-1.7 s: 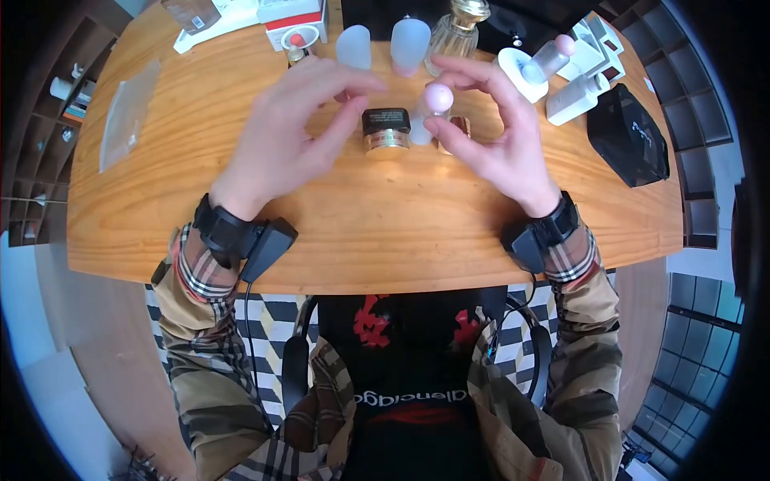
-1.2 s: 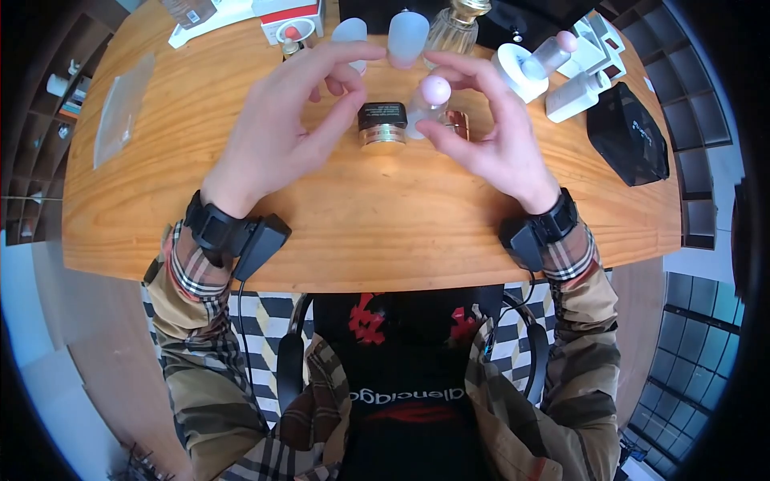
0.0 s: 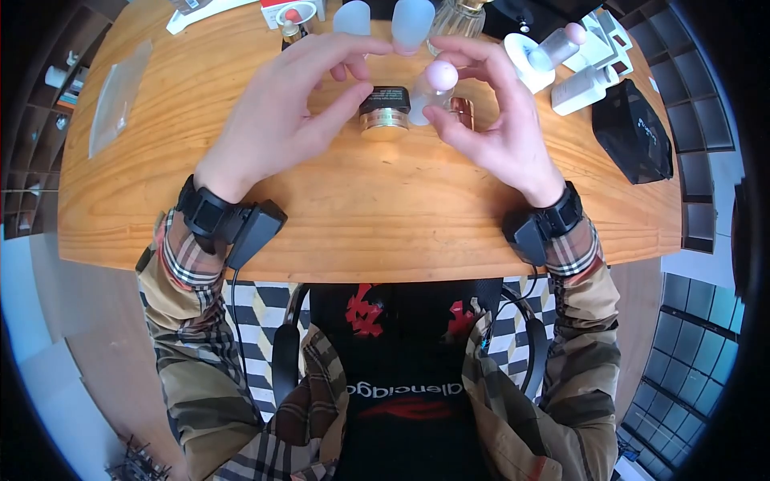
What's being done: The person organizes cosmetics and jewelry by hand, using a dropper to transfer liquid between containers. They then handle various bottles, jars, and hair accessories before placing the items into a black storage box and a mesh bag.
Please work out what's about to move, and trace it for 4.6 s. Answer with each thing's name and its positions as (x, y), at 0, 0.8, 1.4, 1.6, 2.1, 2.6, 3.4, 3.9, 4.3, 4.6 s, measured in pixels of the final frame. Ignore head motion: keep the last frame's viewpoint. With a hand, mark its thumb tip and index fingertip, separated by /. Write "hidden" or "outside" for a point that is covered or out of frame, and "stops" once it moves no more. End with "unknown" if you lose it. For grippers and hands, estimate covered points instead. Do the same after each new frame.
frosted bottle with round pink cap: (432, 90) (451, 72) (433, 87) (429, 87) (431, 82) (422, 79) (473, 67) (430, 88) (427, 94) (427, 94)
small gold jar: (461, 113) (461, 113) (461, 113) (461, 113) (461, 113) (461, 113) (461, 113) (461, 113) (480, 120) (470, 121)
left hand: (361, 89)/(390, 53) (370, 87)/(403, 43) (377, 107)/(393, 59) (372, 105)/(387, 59) (382, 97)/(386, 61) (376, 92)/(384, 48) (369, 91)/(388, 24) (370, 92)/(394, 32) (364, 136)/(395, 51) (354, 138)/(386, 56)
right hand: (437, 111)/(438, 41) (447, 100)/(459, 41) (442, 108)/(449, 56) (444, 109)/(450, 55) (456, 103)/(452, 54) (442, 112)/(445, 62) (454, 102)/(462, 53) (440, 119)/(442, 75) (462, 135)/(451, 74) (467, 142)/(452, 90)

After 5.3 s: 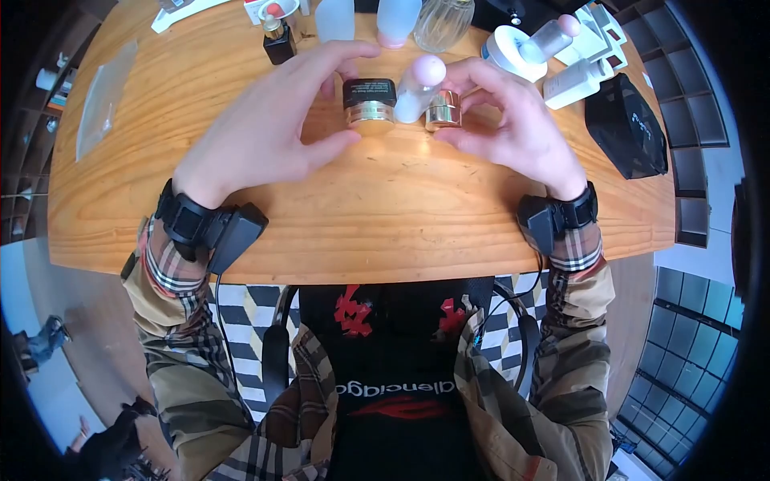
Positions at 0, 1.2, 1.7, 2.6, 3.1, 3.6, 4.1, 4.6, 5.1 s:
small gold jar: (443, 109) (480, 111) (480, 111) (442, 108) (430, 114) stops
white flat lotion bottle: (575, 83) (588, 94) (586, 87) (586, 87) (586, 87) (562, 93) (533, 102) (503, 102) (488, 107)
left hand: (345, 132)/(374, 50) (341, 95)/(362, 10) (332, 95)/(356, 14) (342, 102)/(366, 23) (341, 102)/(364, 23) (334, 104)/(357, 28) (334, 103)/(356, 29) (334, 103)/(357, 28) (328, 97)/(346, 28)
right hand: (444, 134)/(435, 79) (602, 62)/(607, 61) (572, 58)/(587, 54) (456, 132)/(446, 87) (462, 119)/(462, 71) (597, 57)/(604, 55) (543, 79)/(554, 62) (521, 102)/(527, 60) (527, 88)/(529, 40)

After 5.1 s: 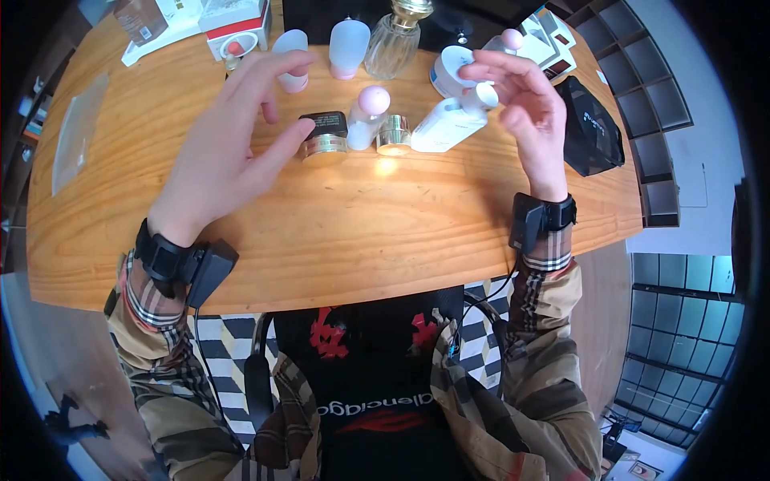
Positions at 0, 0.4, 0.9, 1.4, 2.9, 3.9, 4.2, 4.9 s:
slim clear bottle with pink cap: (504, 44) (495, 54) (482, 79) hidden (481, 128) (470, 143) stops
frosted squeeze tube with pink cap: (291, 59) (291, 59) (291, 59) (291, 59) (257, 128) (262, 157) stops
frosted squeeze tube with pink cap: (348, 48) (348, 48) (348, 48) (348, 48) (348, 48) (348, 48) (348, 48) (310, 51)
left hand: (296, 128)/(310, 61) (264, 85)/(266, 48) (267, 93)/(296, 39) (267, 122)/(295, 74) (267, 134)/(262, 104) (231, 128)/(284, 84) (263, 59)/(328, 46) (276, 66)/(296, 51)
right hand: (481, 103)/(482, 58) (492, 65)/(528, 42) (471, 110)/(474, 74) (469, 157)/(461, 117) (444, 160)/(439, 95) (521, 139)/(477, 82) (542, 84)/(510, 55) (538, 75)/(498, 50)

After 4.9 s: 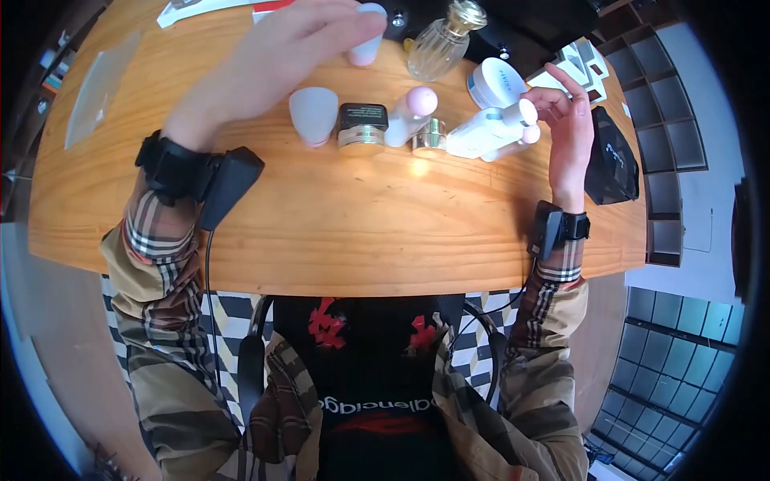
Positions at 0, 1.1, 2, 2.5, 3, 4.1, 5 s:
frosted squeeze tube with pink cap: (366, 36) (276, 120) stops
left hand: (354, 35)/(373, 28) (271, 91)/(252, 123) (275, 42)/(285, 30) (315, 105)/(326, 71) (290, 49)/(300, 46) (287, 41)/(292, 29) (274, 42)/(280, 29)
right hand: (581, 96)/(547, 68) (569, 98)/(533, 81) (557, 100)/(521, 95) (555, 100)/(518, 98) (554, 102)/(518, 100) (554, 100)/(516, 101) (569, 102)/(514, 100)

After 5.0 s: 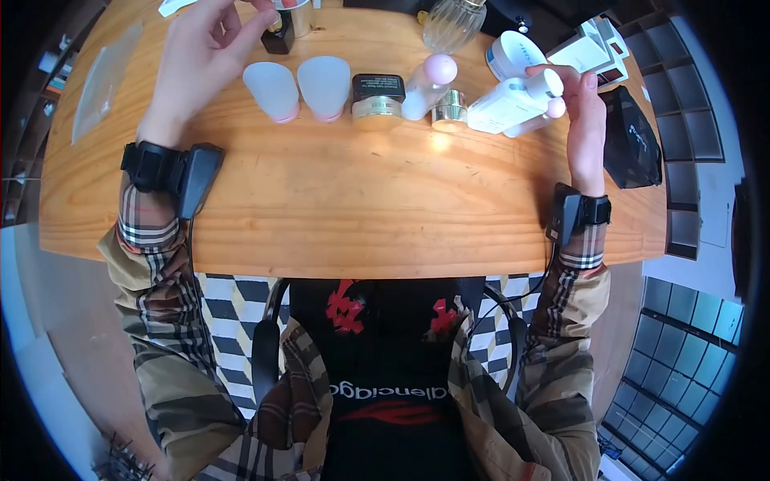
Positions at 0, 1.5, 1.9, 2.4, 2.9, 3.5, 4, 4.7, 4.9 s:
left hand: (269, 14)/(274, 0) (238, 11)/outside (237, 8)/outside (246, 15)/outside (287, 5)/outside outside outside outside outside

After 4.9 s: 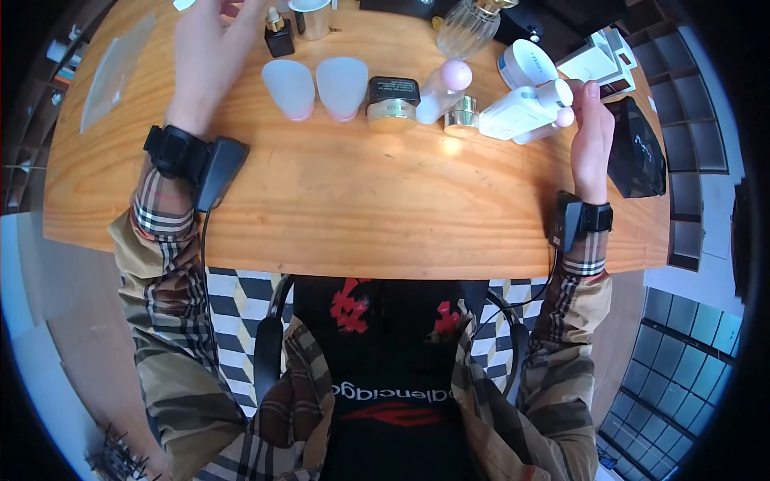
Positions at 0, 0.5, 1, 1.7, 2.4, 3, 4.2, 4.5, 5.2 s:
dropper with red bulb: (230, 8) hidden hidden hidden hidden hidden (566, 19) (594, 39) (587, 89)
left hand: outside outside outside outside outside outside (452, 32)/outside (504, 50)/outside (504, 100)/(561, 45)
right hand: (591, 83)/(553, 79) (587, 83)/(553, 81) (583, 83)/(552, 80) (581, 83)/(551, 81) (582, 83)/(552, 81) (582, 82)/(547, 86) (587, 82)/(601, 69) (531, 92)/(554, 52) (565, 120)/(587, 67)

